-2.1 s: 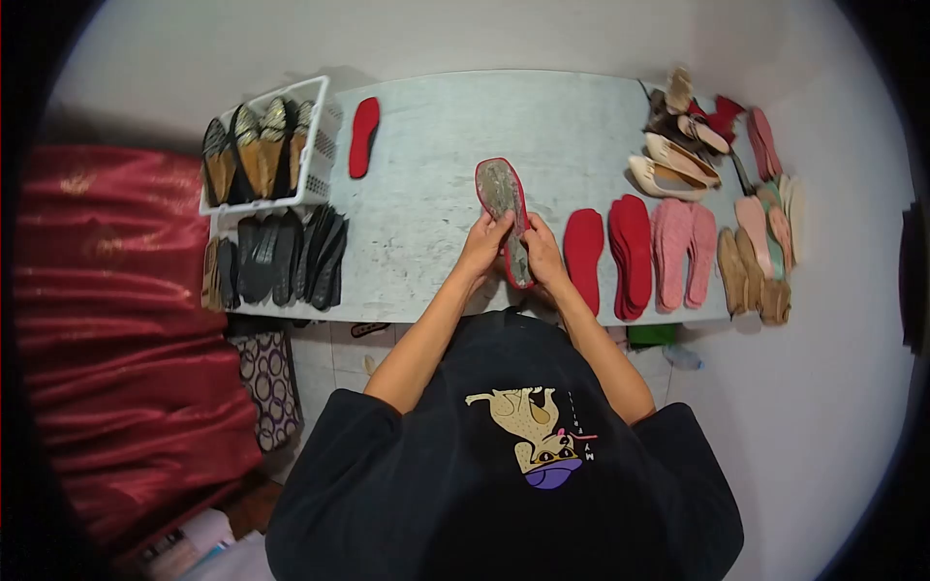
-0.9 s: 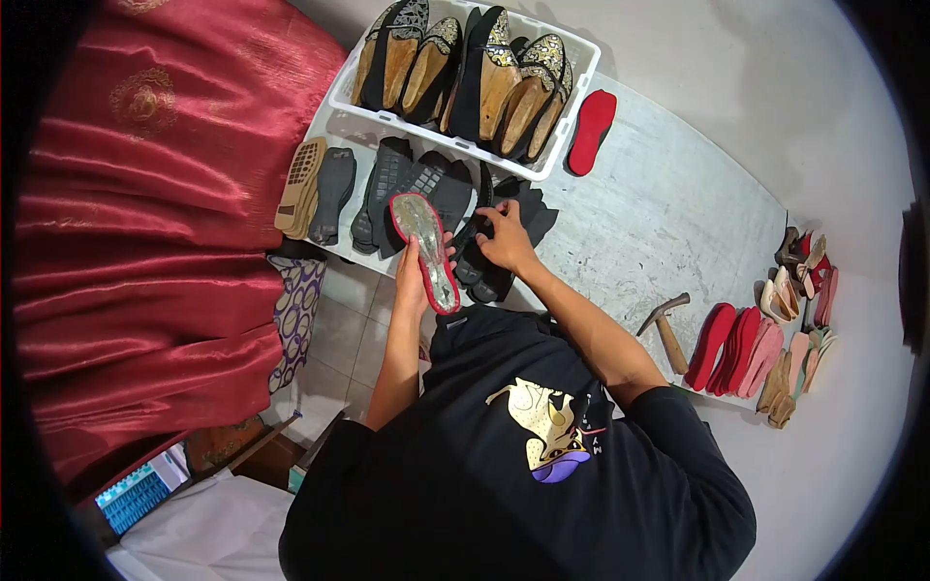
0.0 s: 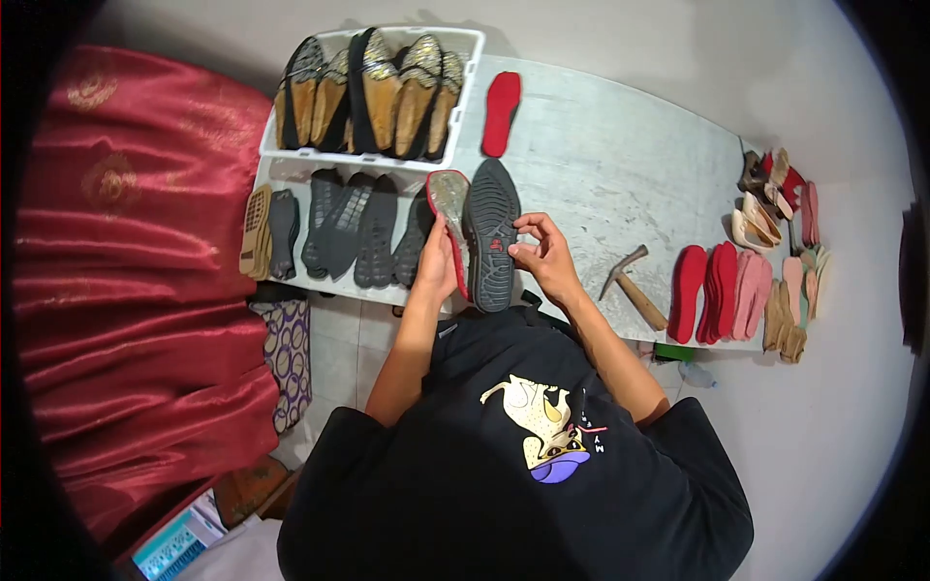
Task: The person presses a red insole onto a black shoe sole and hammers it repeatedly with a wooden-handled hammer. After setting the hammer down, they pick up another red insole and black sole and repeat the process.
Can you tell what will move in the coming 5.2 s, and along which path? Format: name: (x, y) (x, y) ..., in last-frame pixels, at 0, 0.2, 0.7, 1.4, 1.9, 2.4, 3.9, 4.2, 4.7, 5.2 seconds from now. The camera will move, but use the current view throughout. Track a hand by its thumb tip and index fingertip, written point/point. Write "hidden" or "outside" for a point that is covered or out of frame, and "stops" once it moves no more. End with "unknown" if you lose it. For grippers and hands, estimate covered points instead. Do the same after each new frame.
red insole: (453, 225) (509, 182) (545, 178) (596, 174) (549, 149) (558, 148) (587, 175) (609, 175) (629, 170) (615, 165)
black shoe sole: (493, 235) (541, 228) (589, 234) (572, 226) (570, 214) (578, 223) (598, 249) (611, 256) (616, 255) (612, 244)
wooden-handled hammer: (634, 292) (634, 292) (634, 292) (633, 272) (610, 306) (609, 305) (655, 261) (655, 245) (659, 233) (659, 250)
left hand: (438, 210)/(469, 203) (513, 200)/(546, 201) (592, 221)/(604, 222) (571, 207)/(591, 221) (571, 200)/(586, 213) (577, 208)/(597, 220) (595, 230)/(617, 260) (606, 234)/(632, 267) (621, 238)/(633, 273) (614, 226)/(627, 263)
right hand: (511, 250)/(516, 226) (557, 243)/(564, 220) (612, 246)/(626, 227) (635, 292)/(638, 286) (620, 340)/(625, 333) (613, 342)/(618, 335) (635, 290)/(634, 276) (639, 276)/(635, 273) (654, 276)/(644, 262) (647, 282)/(643, 264)

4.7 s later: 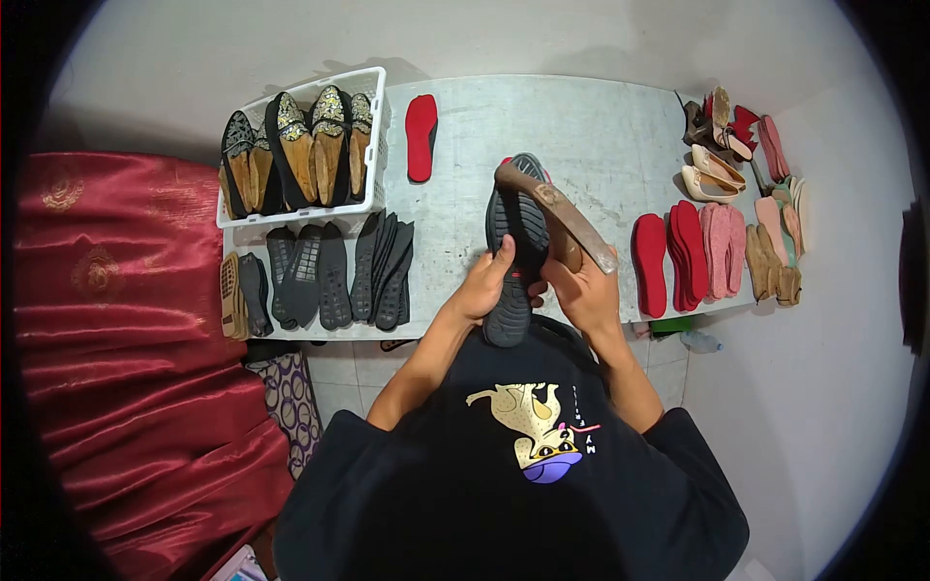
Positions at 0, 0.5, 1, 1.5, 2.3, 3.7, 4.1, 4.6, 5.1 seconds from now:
red insole: (506, 161) (487, 161) (539, 182) (546, 201) (482, 160) hidden hidden hidden (539, 158)
black shoe sole: (514, 250) (505, 240) (503, 246) (508, 249) (503, 239) (453, 203) (448, 207) (492, 210) (567, 237)
wooden-handled hammer: (557, 215) (560, 232) (549, 236) (592, 213) (576, 250) (523, 336) (544, 325) (555, 304) (639, 275)
left hand: (508, 232)/(543, 263) (498, 222)/(532, 254) (498, 227)/(529, 251) (517, 251)/(535, 256) (473, 212)/(530, 235) (410, 187)/(480, 195) (402, 189)/(474, 194) (454, 198)/(522, 213) (544, 212)/(589, 235)
right hand: (551, 261)/(540, 249) (547, 269)/(538, 251) (540, 270)/(531, 255) (563, 254)/(566, 245) (563, 299)/(562, 294) (528, 351)/(541, 345) (547, 349)/(556, 343) (557, 331)/(574, 328) (629, 303)/(629, 290)

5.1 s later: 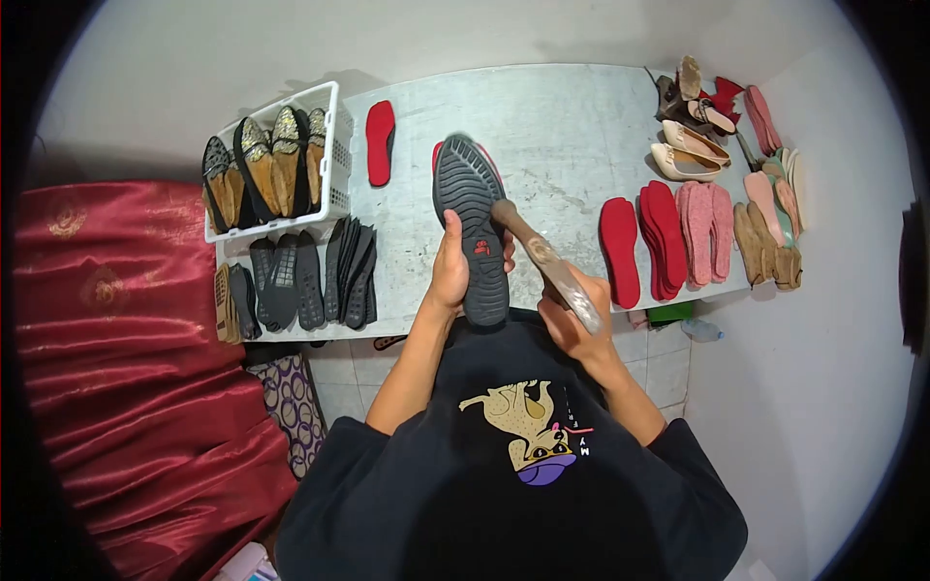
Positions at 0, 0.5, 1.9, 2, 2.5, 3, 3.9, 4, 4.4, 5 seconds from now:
red insole: (437, 154) (493, 173) (382, 216) (385, 215) (408, 202) (454, 211) (499, 222) (491, 222) (481, 213) (437, 183)
black shoe sole: (475, 229) (522, 256) (384, 288) (388, 285) (418, 275) (476, 280) (531, 283) (529, 286) (521, 277) (481, 245)
wooden-handled hammer: (548, 264) (588, 209) (415, 325) (408, 326) (447, 333) (522, 337) (570, 393) (573, 400) (581, 390) (553, 351)
left hand: (443, 207)/(505, 225) (489, 234)/(548, 252) (360, 250)/(410, 290) (364, 255)/(412, 296) (388, 240)/(446, 262) (440, 252)/(499, 265) (486, 266)/(552, 277) (480, 263)/(550, 272) (470, 255)/(541, 261) (432, 229)/(505, 235)
right hand: (546, 295)/(544, 281) (583, 265)/(582, 260) (405, 355)/(401, 335) (403, 361)/(404, 348) (449, 362)/(456, 355) (524, 372)/(529, 360) (577, 414)/(585, 402) (579, 416)/(589, 406) (586, 407)/(595, 402) (559, 381)/(570, 372)

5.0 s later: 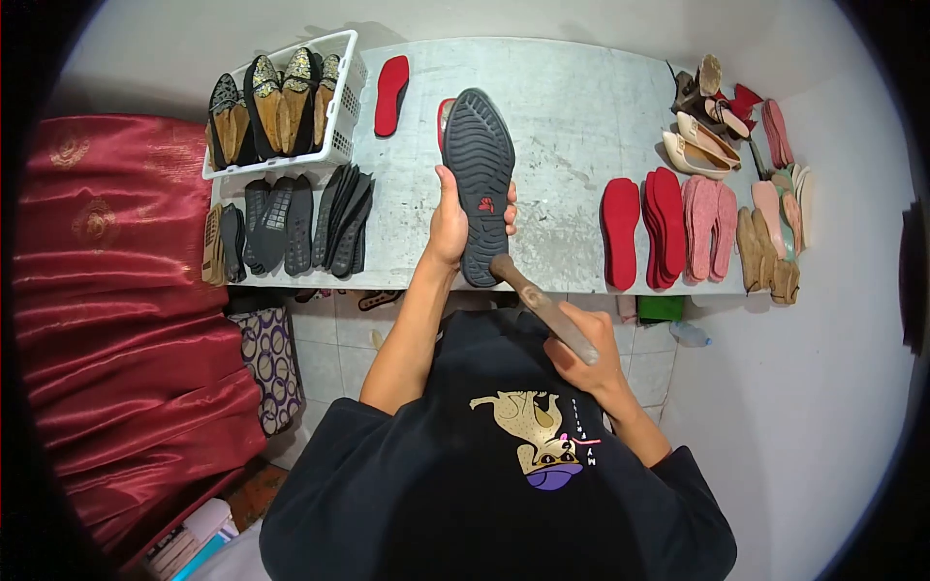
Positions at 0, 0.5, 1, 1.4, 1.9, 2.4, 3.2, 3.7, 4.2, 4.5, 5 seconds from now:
red insole: (443, 119) (415, 129) (393, 124) (408, 111) (415, 105) (422, 109) (443, 152) (412, 148) (374, 123) (384, 119) (402, 112)
black shoe sole: (481, 187) (436, 202) (402, 200) (409, 185) (419, 181) (427, 182) (460, 229) (450, 221) (414, 189) stops
wooden-handled hammer: (543, 308) (500, 246) (468, 180) (446, 136) (430, 175) (465, 180) (524, 249) (495, 329) (466, 305) (474, 252) (457, 134)
left hand: (432, 164)/(507, 182) (392, 173)/(466, 190) (419, 212)/(432, 214) (427, 192)/(437, 197) (435, 193)/(443, 195) (444, 191)/(453, 191) (435, 196)/(491, 225) (413, 187)/(475, 209) (376, 165)/(438, 180) (386, 164)/(449, 187) (387, 158)/(447, 186)
right hand: (546, 341)/(559, 332) (492, 285)/(499, 274) (460, 225)/(465, 224) (439, 187)/(447, 177) (428, 214)/(435, 206) (467, 213)/(473, 204) (525, 289)/(527, 269) (507, 355)/(517, 344) (480, 336)/(493, 328) (473, 290)/(482, 283) (457, 191)/(457, 172)

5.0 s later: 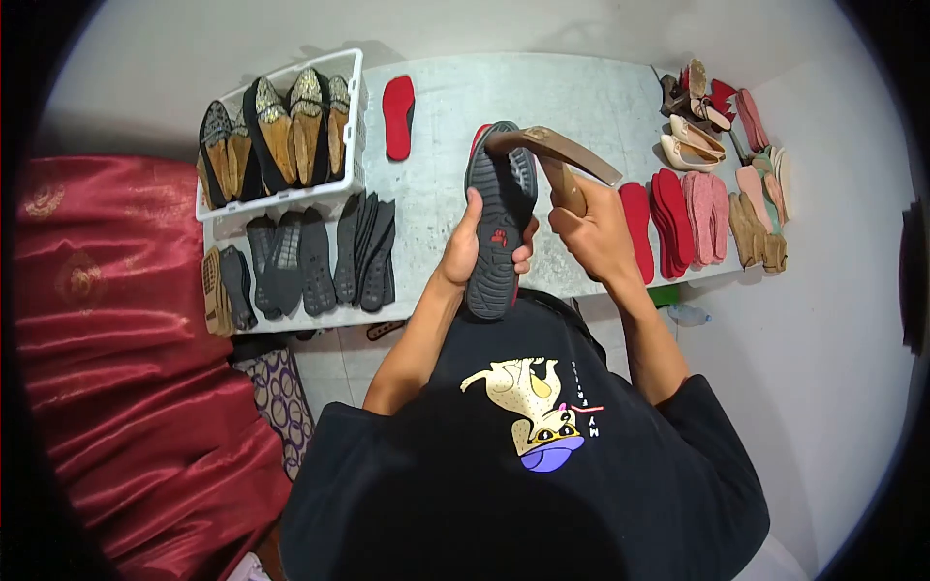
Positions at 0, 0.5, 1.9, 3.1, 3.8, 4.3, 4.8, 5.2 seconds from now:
red insole: (480, 138) (458, 136) hidden (407, 140) (394, 113) (396, 114) (400, 123) (395, 115)
black shoe sole: (498, 219) (482, 214) (455, 161) (426, 151) (410, 114) stops
wooden-handled hammer: (554, 163) (551, 140) (545, 225) stops
left hand: (466, 185)/(530, 211) (446, 184)/(508, 204) (393, 140)/(452, 104) (410, 90)/(407, 87) (400, 78)/(398, 73) (401, 78)/(396, 72) (397, 83)/(398, 71) (413, 165)/(406, 153)
right hand: (559, 217)/(548, 198) (549, 182)/(553, 181) (487, 241)/(499, 195) (413, 193)/(419, 185) (391, 142)/(407, 129) (394, 146)/(412, 130) (391, 150)/(414, 139) (416, 176)/(431, 166)

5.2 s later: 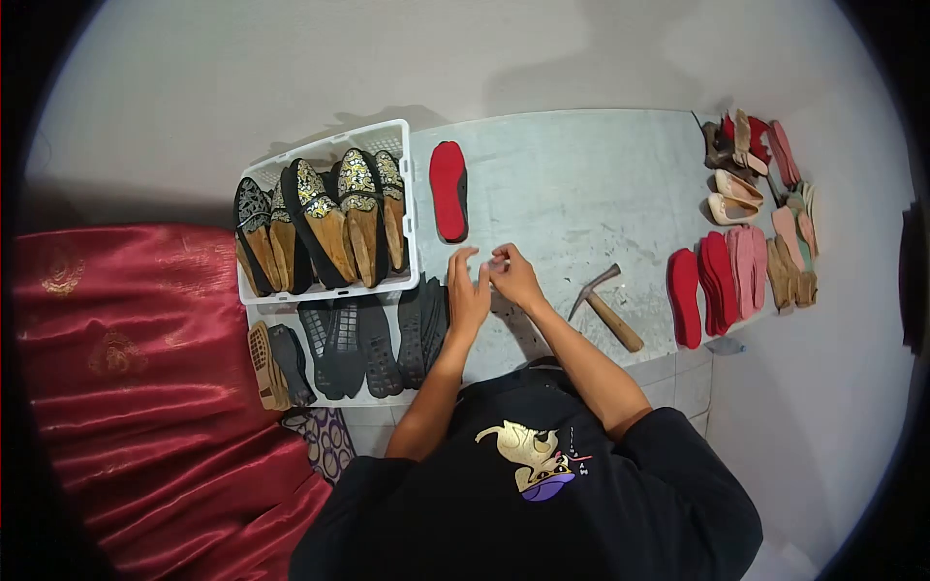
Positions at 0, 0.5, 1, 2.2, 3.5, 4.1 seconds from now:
red insole: (684, 298) (684, 298) (689, 298) (600, 310) (528, 304) (528, 304)
black shoe sole: hidden hidden hidden hidden (406, 334) (420, 350)
left hand: (484, 264)/(474, 249) (592, 328)/(589, 308) (680, 337)/(682, 316) (603, 321)/(606, 317) (422, 352)/(406, 338) (421, 364)/(416, 346)
right hand: (482, 268)/(495, 254) (605, 332)/(613, 323) (696, 341)/(712, 329) (619, 366)/(621, 335) (471, 353)/(463, 340) (432, 347)/(436, 339)

